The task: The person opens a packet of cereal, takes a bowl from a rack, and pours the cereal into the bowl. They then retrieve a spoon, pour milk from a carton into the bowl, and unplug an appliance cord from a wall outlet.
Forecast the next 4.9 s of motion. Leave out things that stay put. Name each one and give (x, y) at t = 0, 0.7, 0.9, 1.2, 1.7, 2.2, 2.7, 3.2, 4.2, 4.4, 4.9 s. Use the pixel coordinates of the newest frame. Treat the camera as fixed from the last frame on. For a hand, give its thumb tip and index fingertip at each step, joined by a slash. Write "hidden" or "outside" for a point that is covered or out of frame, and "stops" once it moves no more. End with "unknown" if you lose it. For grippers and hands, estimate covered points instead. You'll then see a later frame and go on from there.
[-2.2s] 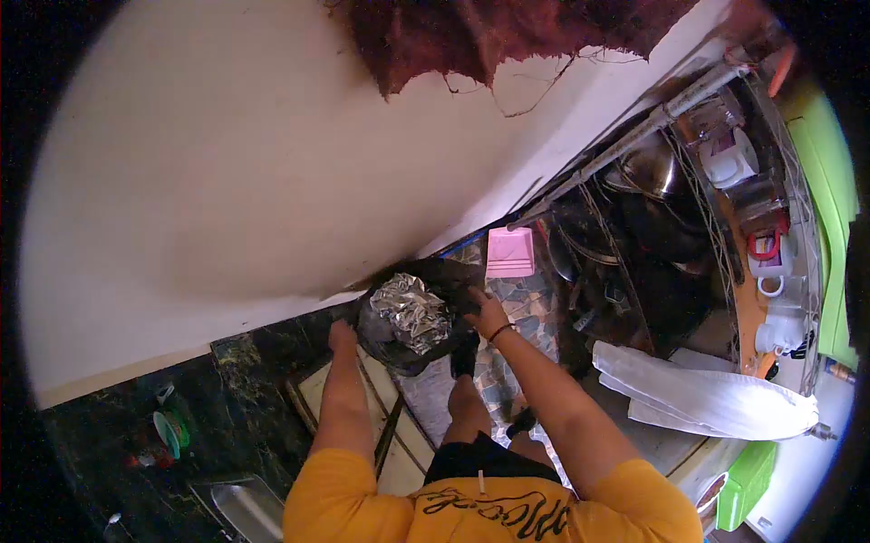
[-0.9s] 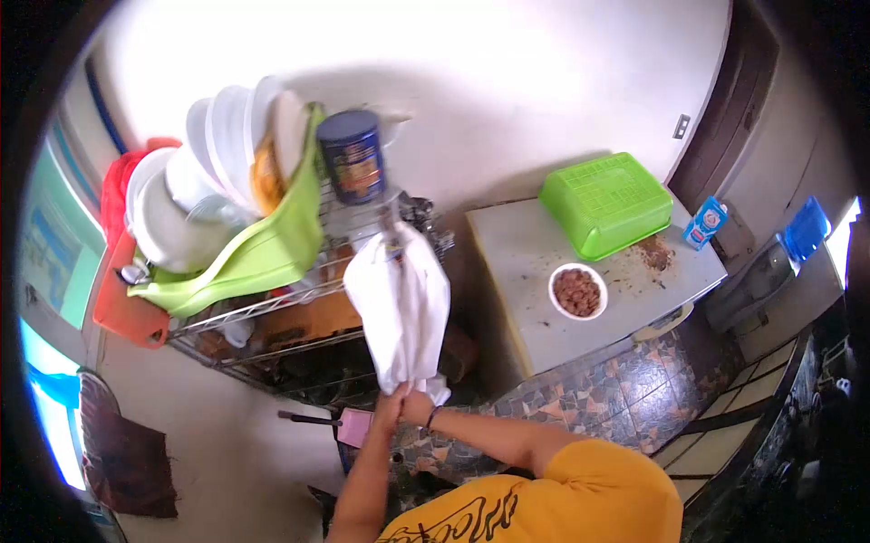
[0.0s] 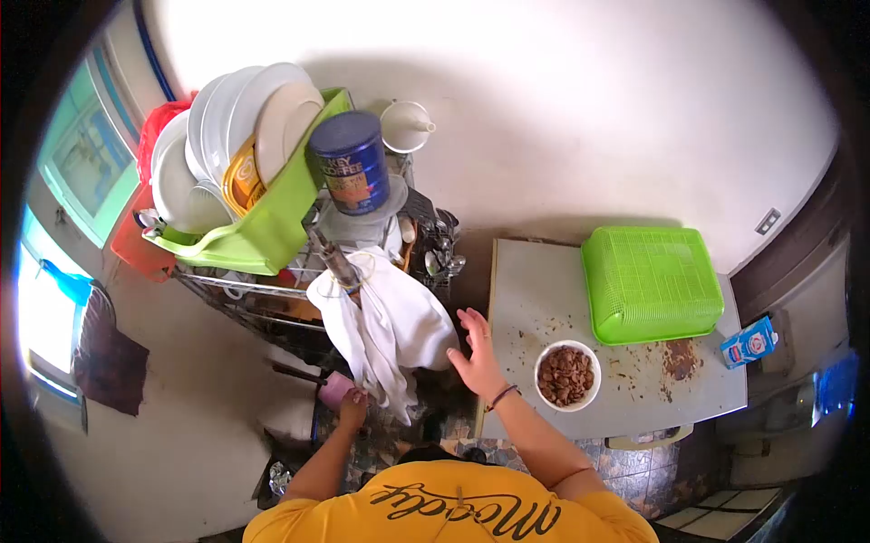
white plastic spoon: hidden hidden hidden hidden hidden hidden hidden (455, 224) (563, 446) (605, 410) (594, 367)
left hand: (365, 393)/(360, 387) (343, 382)/(341, 372) (339, 383)/(340, 376) (342, 384)/(343, 377) (347, 382)/(345, 372) (359, 380)/(357, 377) (361, 377)/(361, 373) (360, 386)/(361, 383) (566, 465)/(567, 455) (543, 437)/(540, 417) (540, 378)/(538, 369)
right hand: (453, 351)/(461, 314) (447, 245)/(457, 246) (450, 244)/(454, 244) (449, 253)/(457, 249) (453, 252)/(454, 251) (449, 259)/(453, 252) (450, 250)/(454, 247) (472, 222)/(474, 219) (570, 473)/(568, 457) (618, 441)/(617, 424) (604, 384)/(601, 374)

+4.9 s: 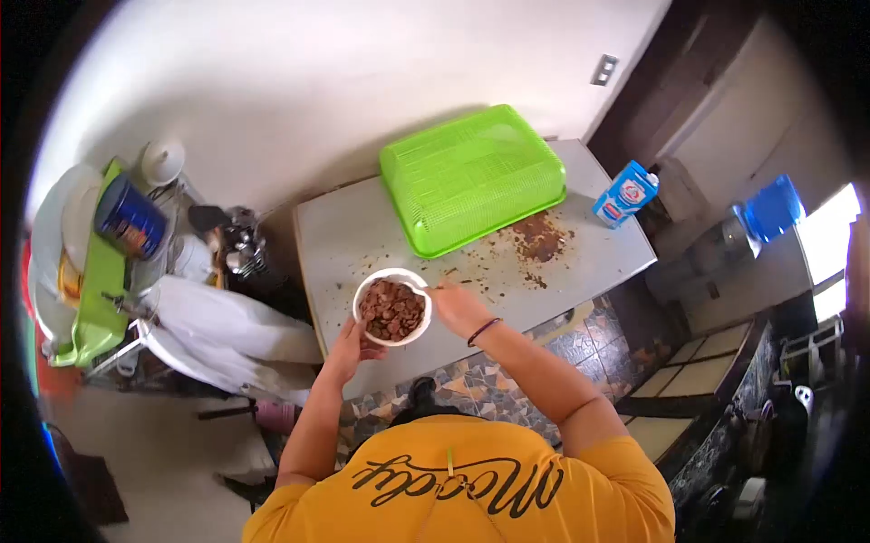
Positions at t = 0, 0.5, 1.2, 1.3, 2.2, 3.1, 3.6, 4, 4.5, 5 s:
white bowl of chocolate cereal: (391, 308) (491, 288) (605, 242) (612, 238) (611, 231) stops
blue milk carton: (625, 194) (625, 194) (695, 210) (702, 227) (703, 275) (678, 271) (669, 275) (662, 276) (658, 274) (654, 272)
white plastic spoon: (415, 288) (521, 285) (613, 235) (621, 232) hidden (626, 230) stops
white milk carton cap: (652, 179) (652, 179) (724, 204) (731, 216) (747, 234) (712, 230) (691, 231) (669, 229) (599, 245) (594, 251)
left hand: (362, 321)/(364, 313) (456, 298)/(459, 287) (591, 255)/(587, 251) (599, 250)/(596, 249) (722, 248)/(727, 240) (688, 245)/(692, 233) (676, 241)/(668, 235) (655, 240)/(652, 234) (581, 257)/(578, 251) (579, 265)/(577, 258)
right hand: (434, 301)/(429, 291) (600, 250)/(612, 235) (695, 221)/(705, 212) (704, 239)/(713, 227) (722, 282)/(707, 261) (692, 280)/(689, 249) (683, 281)/(677, 251) (676, 278)/(667, 252) (666, 260)/(653, 256) (658, 252)/(648, 260)

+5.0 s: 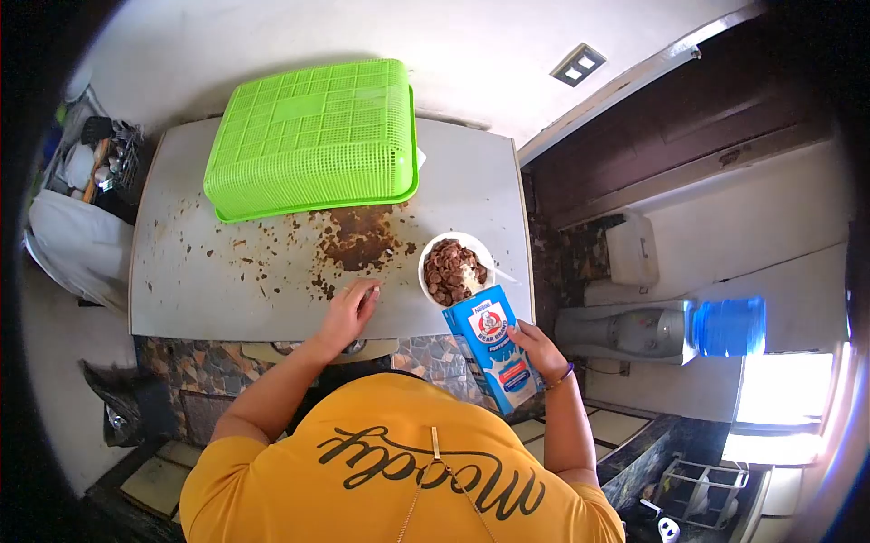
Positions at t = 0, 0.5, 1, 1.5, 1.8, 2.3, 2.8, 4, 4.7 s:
right hand: (508, 326)/(495, 328) (508, 328)/(492, 332) (509, 327)/(493, 331) (522, 315)/(502, 324) (530, 313)/(506, 319) (528, 319)/(506, 322) (521, 325)/(495, 333) (533, 349)/(520, 326) (527, 352)/(507, 343)

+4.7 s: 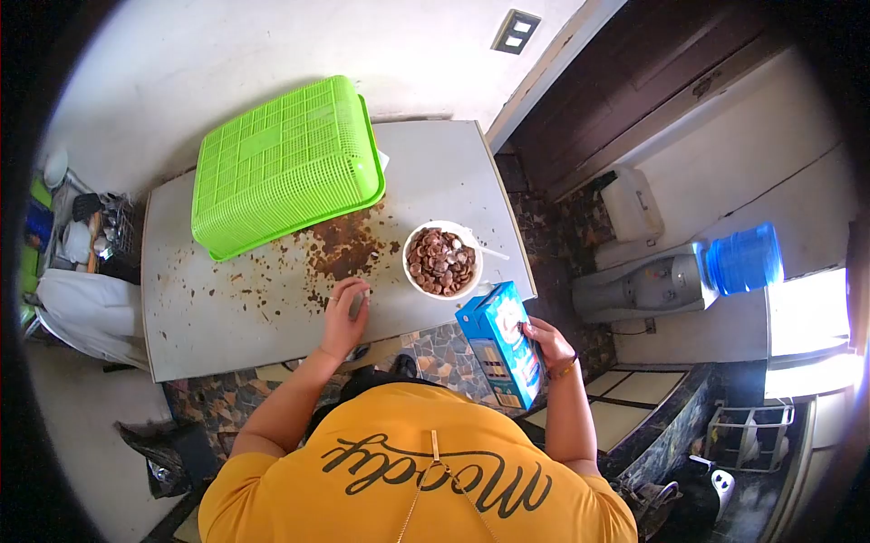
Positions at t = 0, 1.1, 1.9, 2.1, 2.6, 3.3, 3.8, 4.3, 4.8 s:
blue milk carton: (500, 343) (483, 330) (529, 339) (534, 339) (546, 353) (540, 359) (524, 374) (532, 164) (481, 152)
white milk carton cap: (366, 293) (409, 281) (592, 331) (597, 332) (625, 343) (597, 356) (587, 352) (563, 126) (512, 131)
left hand: (364, 300)/(365, 288) (403, 294)/(403, 274) (488, 317)/(498, 293) (485, 322)/(498, 299) (494, 331)/(517, 326) (488, 333)/(501, 311) (484, 330)/(481, 310) (392, 290)/(390, 266) (416, 278)/(413, 258)
right hand: (525, 323)/(507, 319) (500, 346)/(500, 299) (496, 366)/(516, 312) (499, 363)/(517, 311) (508, 371)/(524, 314) (506, 376)/(520, 315) (506, 375)/(499, 315) (503, 174)/(531, 152) (474, 184)/(506, 158)

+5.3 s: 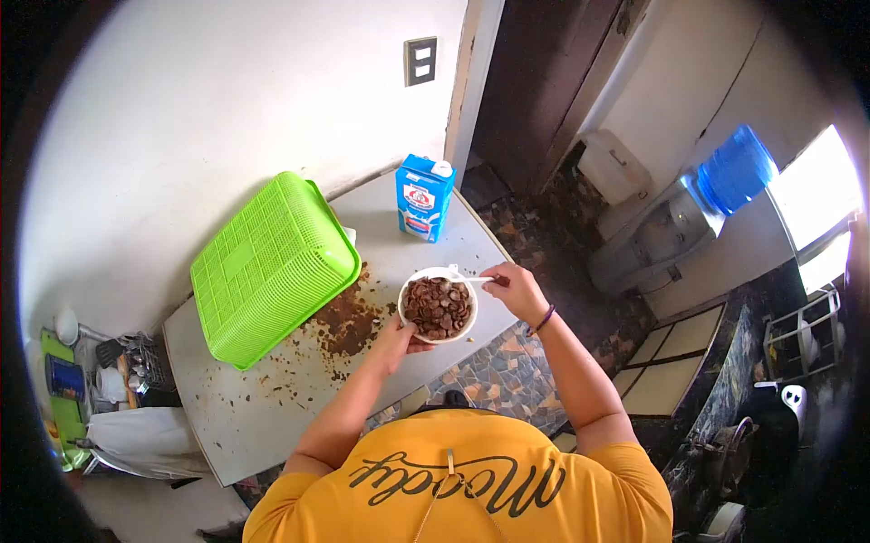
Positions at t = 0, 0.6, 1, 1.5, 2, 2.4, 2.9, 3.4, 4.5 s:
white bowl of chocolate cereal: (438, 305) (448, 325) (452, 331) (454, 337) (452, 334) (453, 332) (456, 334) (453, 335) (448, 332)
white plastic spoon: (469, 278) (485, 290) (494, 309) (503, 318) (512, 312) (497, 323) (511, 313) (508, 305) (515, 319)
left hand: (414, 323)/(419, 314) (419, 343)/(423, 326) (419, 355)/(424, 331) (422, 364)/(426, 332) (419, 364)/(421, 329) (419, 363)/(422, 331) (422, 363)/(427, 332) (420, 364)/(426, 333) (415, 362)/(420, 333)
right hand: (487, 286)/(486, 279) (495, 294)/(491, 284) (519, 311)/(519, 303) (530, 323)/(530, 318) (540, 299)/(532, 293) (551, 335)/(545, 332) (544, 312)/(536, 306) (537, 288)/(529, 282) (558, 323)/(553, 318)

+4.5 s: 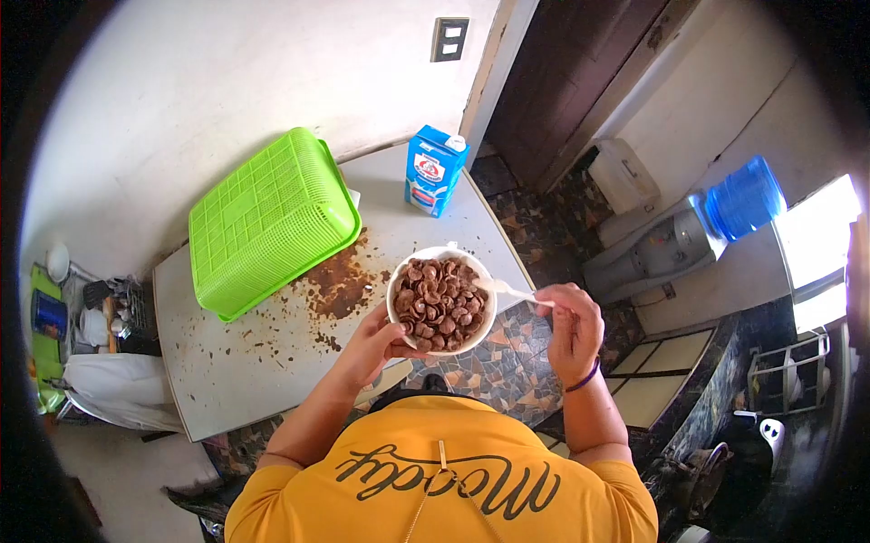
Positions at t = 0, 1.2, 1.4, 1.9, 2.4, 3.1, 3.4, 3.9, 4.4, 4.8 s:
white bowl of chocolate cereal: (442, 301) (446, 314) (450, 324) (456, 332) (502, 327) (597, 306) (602, 300) (601, 288) (587, 280) (577, 273)
white plastic spoon: (513, 292) (513, 299) (507, 314) (513, 321) (537, 306) (635, 284) (646, 278) (634, 260) (613, 264) (621, 252)
left hand: (404, 328)/(413, 299) (404, 336)/(417, 308) (407, 341)/(421, 314) (412, 342)/(429, 318) (461, 337)/(474, 313) (578, 328)/(572, 304) (584, 319)/(578, 298) (582, 305)/(576, 283) (565, 295)/(563, 277) (555, 287)/(553, 271)
right hand: (556, 302)/(552, 295) (553, 325)/(549, 319) (530, 320)/(524, 312) (556, 321)/(548, 315) (563, 331)/(561, 322) (652, 275)/(646, 274) (667, 280)/(668, 276) (653, 264)/(652, 261) (631, 253)/(625, 251) (646, 264)/(648, 258)

